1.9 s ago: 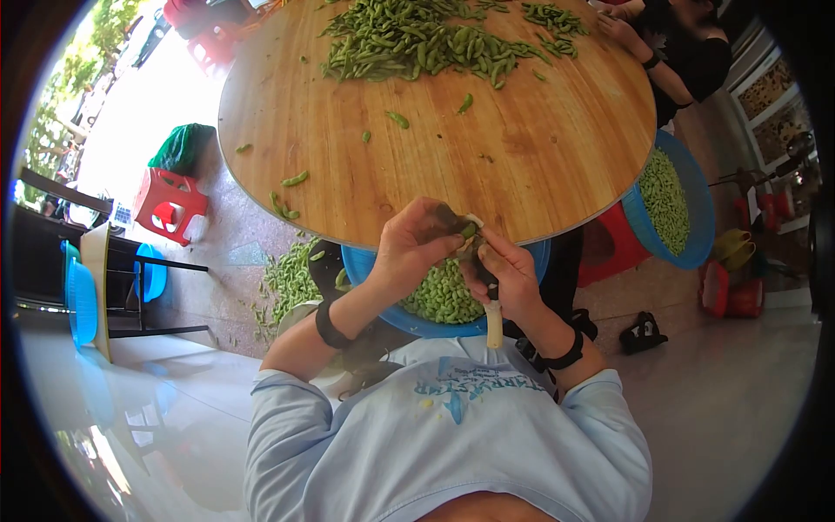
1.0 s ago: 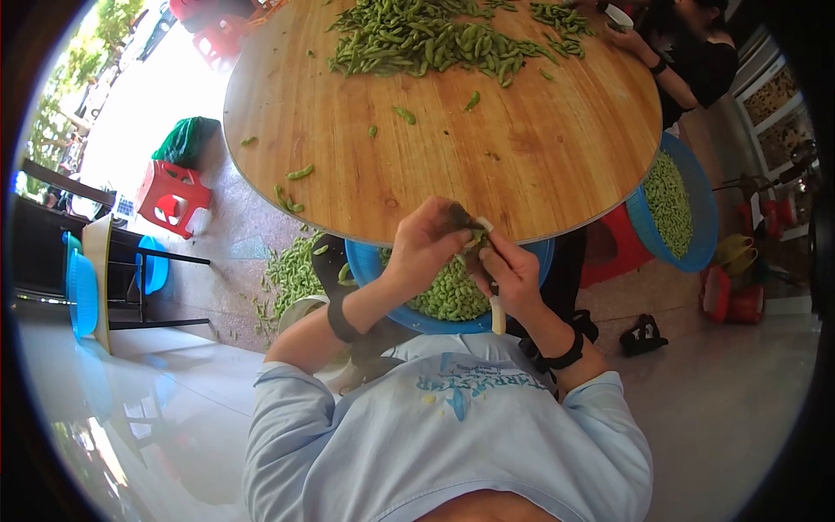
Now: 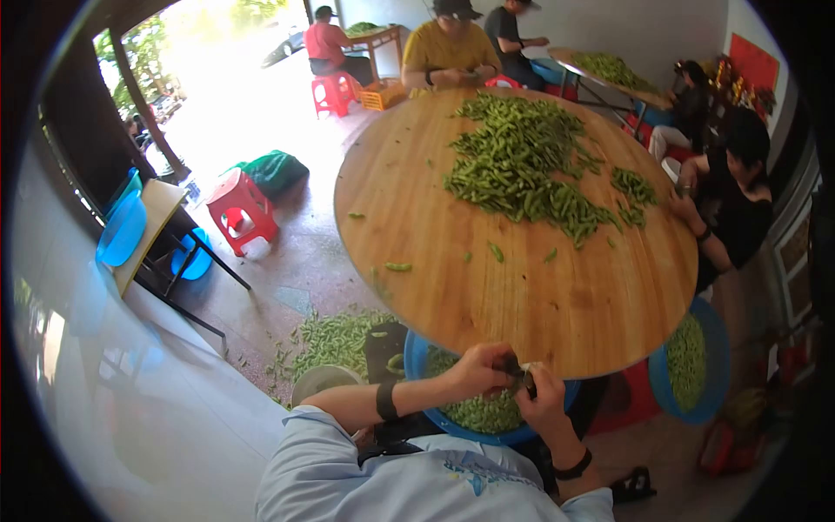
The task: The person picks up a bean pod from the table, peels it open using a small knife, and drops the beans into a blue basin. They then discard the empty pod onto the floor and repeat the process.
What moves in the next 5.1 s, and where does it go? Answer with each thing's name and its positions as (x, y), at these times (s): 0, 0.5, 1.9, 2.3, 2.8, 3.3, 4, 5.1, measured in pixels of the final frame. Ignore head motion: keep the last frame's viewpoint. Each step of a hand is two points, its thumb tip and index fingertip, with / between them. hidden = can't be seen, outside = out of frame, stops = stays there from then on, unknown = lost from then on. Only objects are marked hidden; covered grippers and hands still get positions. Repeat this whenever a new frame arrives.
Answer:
small knife with cream handle: (527, 384) (520, 397) (539, 401) (543, 401) (545, 382) (548, 386) (563, 390) (538, 371)
green bean pod: (496, 251) (496, 251) (531, 353) (531, 362) (528, 367) hidden hidden hidden
green bean pod: (551, 254) (551, 254) (551, 254) (551, 254) (551, 254) (551, 254) (565, 295) (530, 358)
left hand: (512, 383)/(514, 372) (464, 335)/(462, 328) (525, 356)/(525, 358) (527, 357)/(531, 361) (526, 364)/(526, 364) (433, 343)/(439, 337) (565, 297)/(560, 293) (528, 355)/(531, 354)
right hand: (523, 384)/(526, 369) (511, 395)/(515, 381) (544, 366)/(530, 351) (540, 376)/(527, 355) (531, 374)/(540, 355) (535, 384)/(538, 369) (580, 359)/(577, 338) (533, 366)/(541, 346)

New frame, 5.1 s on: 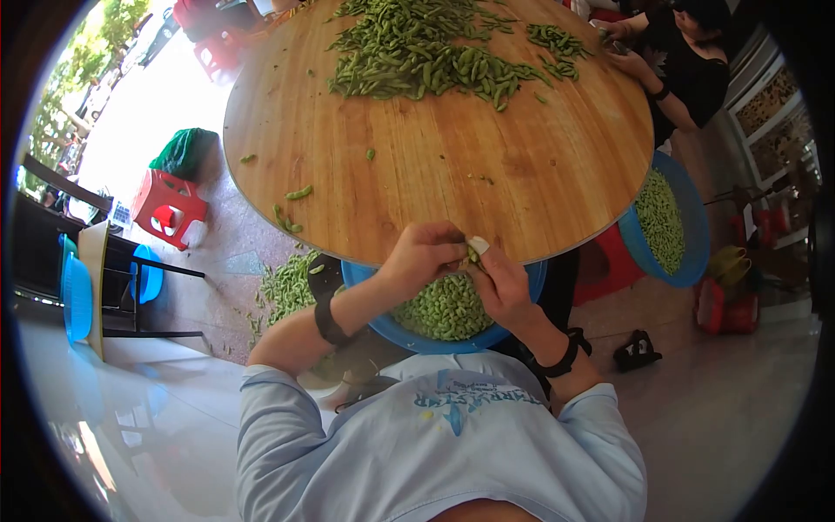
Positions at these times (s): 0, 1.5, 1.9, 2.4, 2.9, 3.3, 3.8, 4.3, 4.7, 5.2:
small knife with cream handle: (483, 268) (540, 255) (546, 251) (546, 244) (544, 251) (542, 256) (545, 255) (544, 255) (530, 268) (498, 295)
bunch of green bean pods: (414, 70) (414, 70) (414, 70) (424, 76) (456, 121) (456, 124) (457, 121) (437, 155) (422, 156) (422, 156)
green bean pod: hidden hidden hidden hidden hidden hidden hidden hidden (466, 185) (464, 218)
left hand: (465, 249)/(469, 248) (395, 204)/(375, 150) (285, 133)/(268, 132) (384, 57)/(374, 53) (434, 124)/(428, 102) (464, 195)/(469, 179) (506, 115)/(504, 91) (483, 158)/(480, 138) (469, 208)/(466, 195) (467, 225)/(472, 215)
right hand: (476, 262)/(476, 236) (542, 209)/(532, 203) (539, 206)/(530, 203) (546, 215)/(540, 205) (541, 220)/(534, 197) (535, 221)/(527, 201) (539, 220)/(533, 203) (534, 226)/(531, 206) (522, 241)/(514, 217) (490, 261)/(481, 228)

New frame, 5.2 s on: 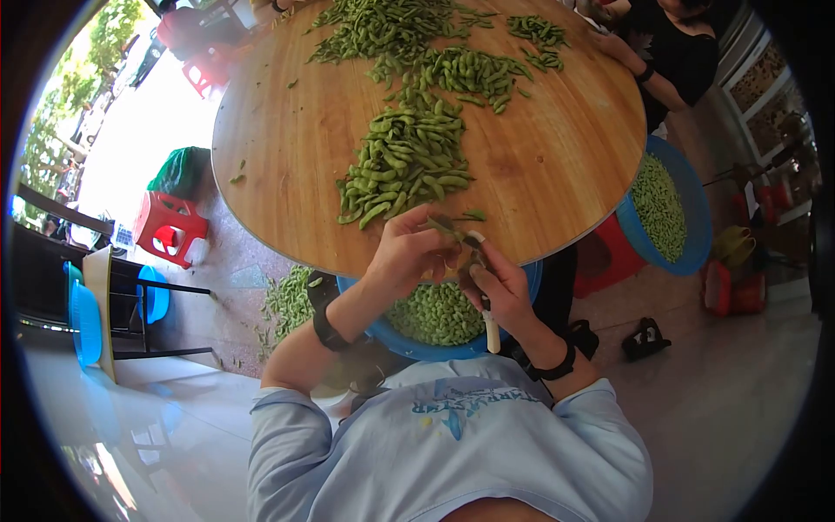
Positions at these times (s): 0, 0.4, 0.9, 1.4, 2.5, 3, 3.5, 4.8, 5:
small knife with cream handle: (485, 303) (474, 308) (478, 315) (481, 320) (476, 335) (492, 320) (488, 313) (479, 322) (484, 326)
green bean pod: (445, 228) (455, 254) (449, 273) (451, 279) (440, 283) hidden hidden hidden hidden
green bean pod: hidden hidden hidden hidden hidden hidden (416, 204) (456, 265) (456, 270)
left hand: (448, 235)/(453, 224) (454, 257)/(456, 255) (446, 279)/(444, 274) (445, 284)/(442, 280) (428, 292)/(435, 276) (414, 242)/(416, 228) (428, 236)/(429, 220) (437, 271)/(440, 265) (433, 269)/(441, 271)
right hand: (475, 270)/(465, 236) (464, 278)/(452, 243) (463, 285)/(443, 260) (465, 292)/(445, 273) (459, 295)/(441, 285) (487, 276)/(469, 264) (484, 269)/(467, 252) (472, 274)/(451, 261) (476, 278)/(454, 270)

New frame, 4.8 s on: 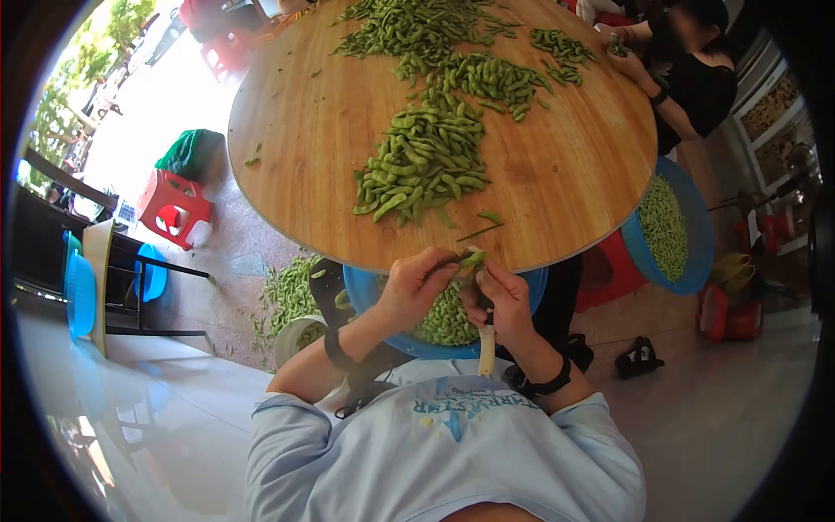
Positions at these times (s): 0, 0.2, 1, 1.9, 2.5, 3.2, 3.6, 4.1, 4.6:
small knife with cream handle: (488, 320) (493, 324) (481, 332) (495, 300) (485, 306) (474, 311) (488, 305) (506, 317) (492, 320)
green bean pod: (470, 262) (470, 267) (470, 266) (480, 287) (460, 305) hidden hidden hidden hidden
small green bean pod: (491, 217) (491, 217) (491, 217) (491, 217) (491, 217) (491, 217) (494, 220) (489, 261) (474, 277)
left hand: (451, 267)/(454, 262) (447, 264)/(454, 267) (457, 286)/(454, 266) (457, 319)/(464, 302) (457, 309)/(450, 312) (357, 314)/(362, 305) (484, 215)/(491, 207) (481, 266)/(486, 263) (461, 272)/(466, 276)
right hand: (485, 272)/(465, 258) (489, 276)/(468, 266) (479, 282)/(461, 278) (478, 302)/(481, 267) (467, 319)/(467, 303) (468, 321)/(474, 306) (481, 313)/(479, 299) (502, 277)/(483, 253) (479, 291)/(466, 266)

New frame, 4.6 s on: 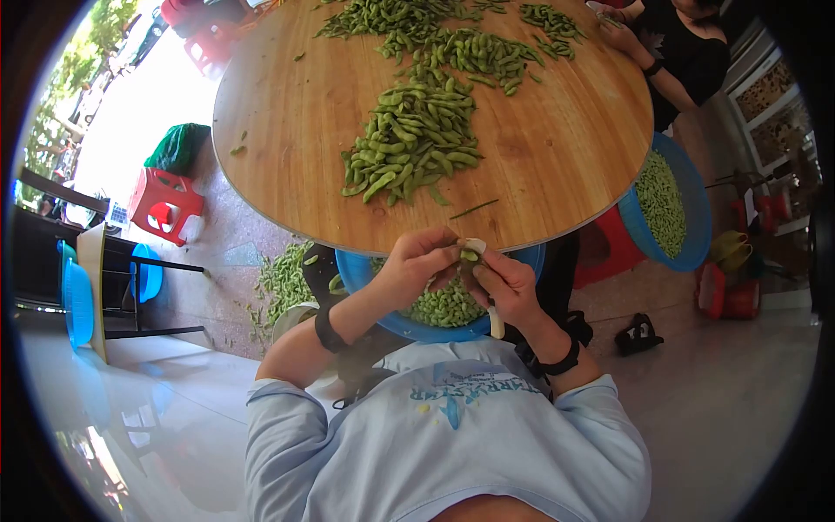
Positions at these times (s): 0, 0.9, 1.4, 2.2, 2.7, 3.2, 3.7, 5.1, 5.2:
small knife with cream handle: (491, 300) (477, 295) (496, 282) (510, 294) (511, 301) (503, 305) (490, 282) (488, 331) (483, 329)
flat green bean pod: (438, 196) (438, 196) (437, 187) (466, 208) (493, 244) (485, 252) (476, 268) hidden hidden
left hand: (455, 251)/(461, 255) (358, 299)/(375, 283) (430, 214)/(434, 199) (467, 217)/(468, 205) (489, 248)/(491, 242) (481, 260)/(483, 250) (473, 262)/(479, 260) (316, 273)/(326, 251) (305, 256)/(312, 239)
right hand: (476, 271)/(461, 245) (461, 308)/(471, 286) (482, 288)/(479, 268) (493, 274)/(486, 254) (505, 266)/(492, 235) (494, 268)/(479, 242) (484, 274)/(479, 254) (483, 291)/(466, 296) (475, 289)/(457, 296)

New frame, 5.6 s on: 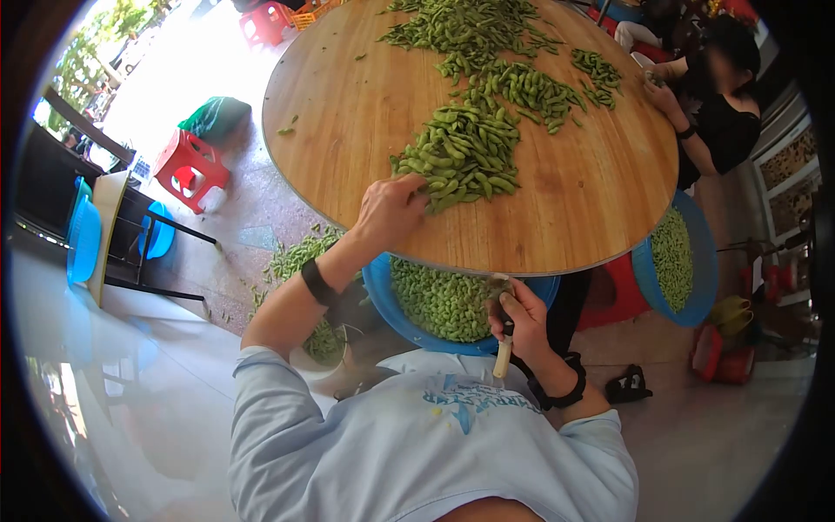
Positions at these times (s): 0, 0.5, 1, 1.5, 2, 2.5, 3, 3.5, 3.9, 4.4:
small knife with cream handle: (506, 331) (506, 321) (505, 323) (514, 325) (520, 297) (499, 294) (490, 301) (504, 313) stops
green bean pod: (420, 194) (490, 259) (491, 268) (498, 271) (503, 284) (486, 286) hidden hidden hidden hidden
green bean pod: hidden hidden hidden hidden hidden hidden (393, 181) (410, 179) (489, 250) (493, 256)
left hand: (420, 197)/(421, 183) (478, 267)/(480, 257) (481, 273)/(485, 267) (482, 271)/(486, 269) (490, 278)/(492, 279) (477, 293)/(474, 301) (385, 186)/(379, 181) (402, 188)/(400, 176) (468, 260)/(473, 256) (466, 262)/(472, 257)
right hand: (504, 296)/(490, 285) (509, 275)/(489, 255) (504, 282)/(487, 259) (512, 279)/(492, 264) (499, 293)/(508, 270) (489, 296)/(489, 280) (479, 306)/(477, 282) (499, 280)/(486, 255) (503, 272)/(485, 248) (503, 274)/(488, 252)

